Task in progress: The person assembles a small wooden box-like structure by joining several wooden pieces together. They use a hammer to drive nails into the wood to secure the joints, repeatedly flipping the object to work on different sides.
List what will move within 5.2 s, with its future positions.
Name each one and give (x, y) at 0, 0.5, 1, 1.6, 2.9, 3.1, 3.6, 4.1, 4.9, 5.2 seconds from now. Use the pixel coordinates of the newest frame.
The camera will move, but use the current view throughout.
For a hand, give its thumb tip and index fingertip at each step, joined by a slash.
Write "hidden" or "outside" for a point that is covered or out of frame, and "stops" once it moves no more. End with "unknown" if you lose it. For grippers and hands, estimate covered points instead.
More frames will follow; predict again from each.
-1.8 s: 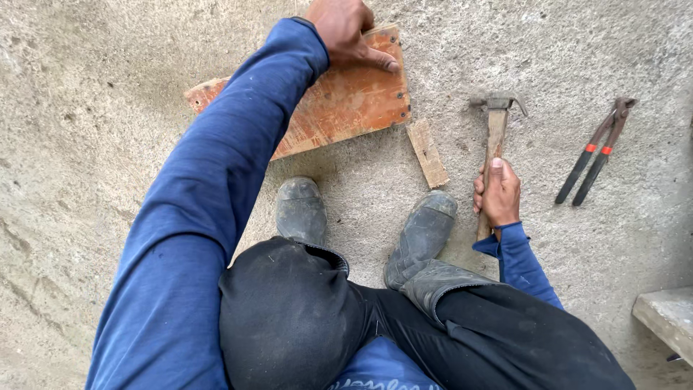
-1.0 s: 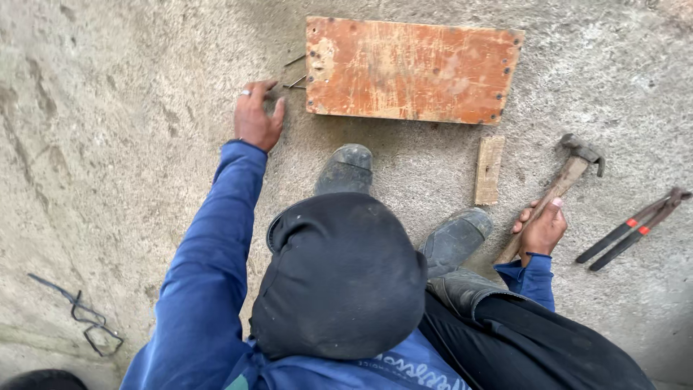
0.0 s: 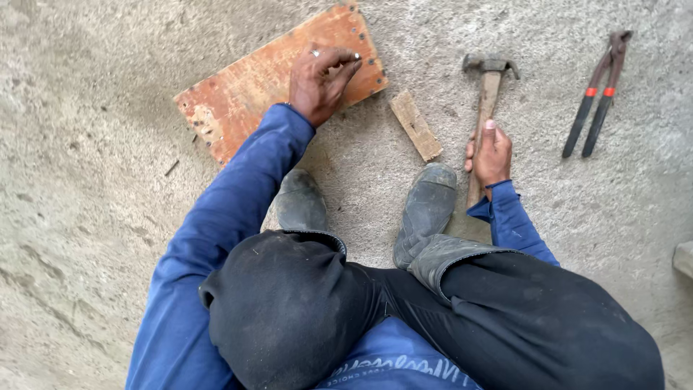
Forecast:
orange wooden board assembly: (281, 85) (281, 85) (281, 85) (281, 85) (282, 82) (288, 77) (273, 58) (163, 56) (334, 84) (339, 85)
claw hammer with wooden handle: (486, 117) (467, 125) (433, 97) (419, 109) (460, 93) (453, 95) (462, 120) stops
small wooden block: (416, 126) (416, 126) (416, 126) (416, 126) (416, 126) (416, 126) (404, 99) (399, 92) (395, 80) (399, 80)
metal nail: (356, 57) (360, 60) (368, 65) (370, 66) (369, 64) (358, 71) hidden hidden (378, 103) (379, 108)
left hand: (355, 67)/(352, 60) (360, 66)/(356, 61) (362, 72)/(364, 61) (365, 72)/(367, 59) (330, 125)/(318, 33) (324, 131)/(308, 38) (286, 134)/(231, 40) (147, 77)/(138, 21) (329, 148)/(352, 60) (330, 153)/(357, 65)
right hand: (492, 122)/(472, 139) (469, 132)/(458, 146) (435, 137)/(444, 129) (423, 141)/(430, 135) (461, 125)/(477, 119) (437, 143)/(456, 126) (398, 133)/(415, 108) (399, 126)/(408, 106) (407, 109)/(408, 95) (414, 118)/(413, 105)

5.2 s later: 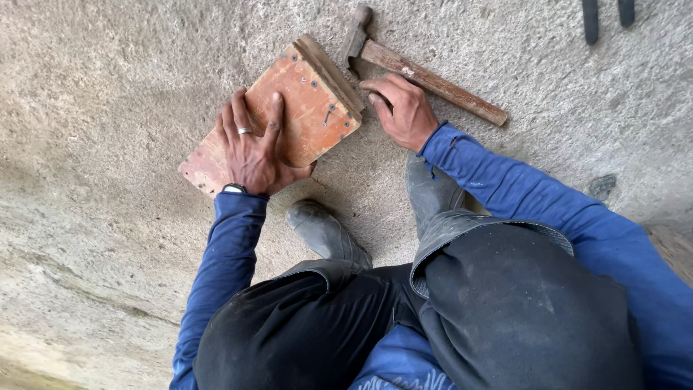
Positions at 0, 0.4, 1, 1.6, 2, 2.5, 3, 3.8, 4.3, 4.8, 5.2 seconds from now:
metal nail: (329, 113) (326, 113) (337, 110) (337, 110) (336, 109) (336, 108) (331, 104) (336, 105) (341, 100) stops
left hand: (311, 175)/(279, 94) (307, 175)/(277, 96) (316, 172)/(286, 93) (316, 171)/(287, 92) (314, 170)/(285, 91) (313, 170)/(286, 91) (309, 169)/(283, 90) (316, 164)/(289, 90) (320, 163)/(294, 88) stops

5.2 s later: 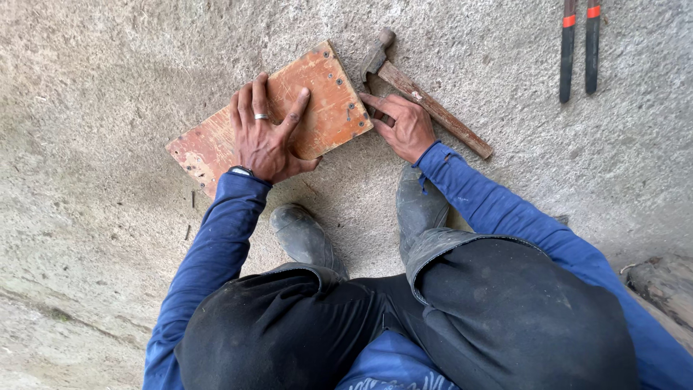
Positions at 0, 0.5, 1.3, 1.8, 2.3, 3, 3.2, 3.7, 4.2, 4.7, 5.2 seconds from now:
claw hammer with wooden handle: (422, 99) (422, 99) (422, 99) (422, 99) (415, 80) (396, 78) (430, 108) (432, 139) (422, 140) (463, 132) (402, 118)
left hand: (312, 169)/(307, 91) (311, 168)/(305, 93) (304, 169)/(298, 95) (315, 168)/(306, 93) (327, 162)/(298, 76) (331, 158)/(300, 71) stops
right hand: (373, 124)/(364, 94) (368, 123)/(361, 94) (363, 124)/(355, 96) (376, 124)/(370, 101) (431, 108)/(444, 89) (416, 104)/(429, 103) (445, 135)/(452, 125) (442, 149)/(454, 134) (438, 154)/(446, 138) (437, 142)/(448, 133) (429, 147)/(447, 140)

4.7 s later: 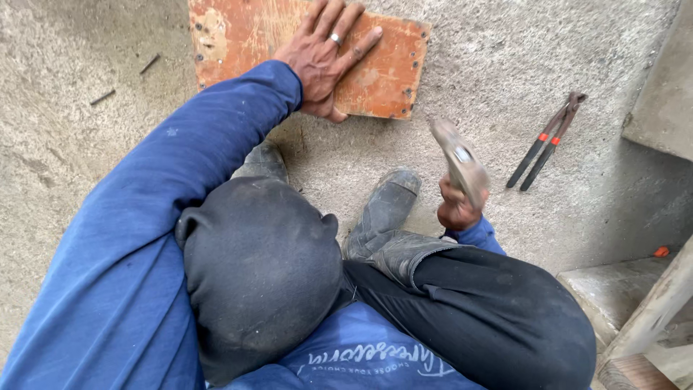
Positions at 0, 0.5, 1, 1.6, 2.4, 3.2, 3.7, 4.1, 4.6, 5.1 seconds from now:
claw hammer with wooden handle: (460, 170) (450, 131) (490, 117) (452, 143) (446, 149) (467, 137) (464, 151) (444, 146) (486, 174) (426, 136)
left hand: (340, 124)/(378, 29) (340, 125)/(377, 29) (389, 112)/(399, 62) (410, 101)/(410, 91) (370, 76)/(377, 26) (364, 74)/(369, 21) stops
right hand: (437, 166)/(440, 165) (456, 166)/(461, 169) (491, 151)/(494, 163) (450, 173)/(456, 175) (444, 179)/(446, 181) (460, 171)/(466, 146) (458, 183)/(458, 176) (446, 175)/(452, 171) (461, 179)/(460, 170) (444, 176)/(446, 174)

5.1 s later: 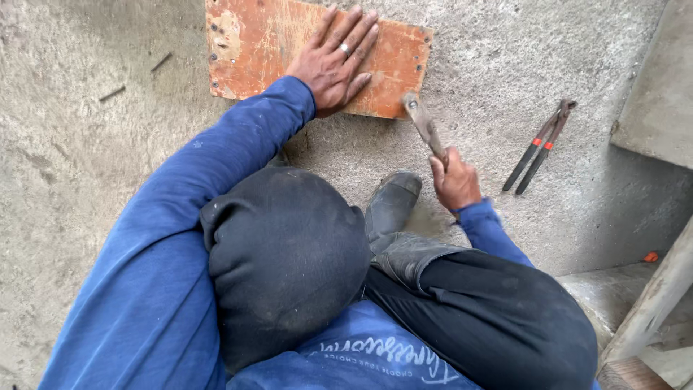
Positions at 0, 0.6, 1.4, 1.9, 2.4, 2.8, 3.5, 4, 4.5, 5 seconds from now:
orange wooden board assembly: (316, 58) (316, 58) (328, 55) (340, 50) (318, 10) (296, 28) (379, 106) (358, 72) (345, 70) (346, 66)
claw hammer with wooden handle: (430, 135) (493, 184) (460, 179) (440, 166) (431, 161) (446, 169) stops
small wooden block: hidden hidden hidden (404, 67) outside outside (464, 49) (441, 65) (432, 78) (434, 77)
metal nail: (411, 94) (411, 94) (404, 92) (401, 83) hidden hidden hidden hidden hidden hidden
left hand: (369, 76)/(374, 27) (369, 73)/(374, 25) (326, 126)/(361, 37) (317, 111)/(360, 23) (316, 54)/outside outside (358, 51)/(359, 72) (371, 35)/(342, 40) (349, 27)/outside (145, 88)/(129, 74)
right hand: (444, 177)/(446, 177) (455, 163)/(455, 170) (446, 191)/(437, 202) (425, 184)/(431, 192) (417, 184)/(430, 190) (436, 171)/(455, 165) (452, 91)/(481, 67) (418, 99)/(440, 91) (406, 109)/(430, 107) (454, 109)/(458, 107)

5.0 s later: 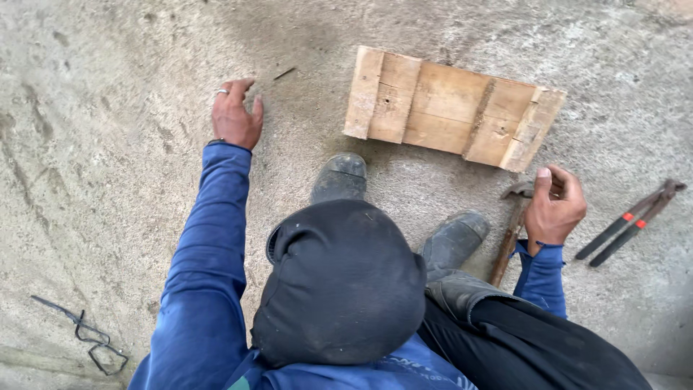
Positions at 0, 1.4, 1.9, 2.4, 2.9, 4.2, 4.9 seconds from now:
claw hammer with wooden handle: (510, 231) (527, 223) (560, 184) (556, 183) (587, 203) (633, 202) (618, 237)
left hand: (262, 94)/(254, 80) (524, 127)/(527, 120) (522, 133)/(534, 124) (521, 134)/(534, 124) (480, 171)/(521, 79) (480, 170)/(518, 82) (484, 168)/(518, 81)
right hand: (544, 168)/(548, 166) (510, 241)/(506, 244) (549, 218)/(529, 219) (545, 217)/(526, 219) (550, 229)/(527, 220) (579, 231)/(553, 224) (556, 233)/(541, 230)

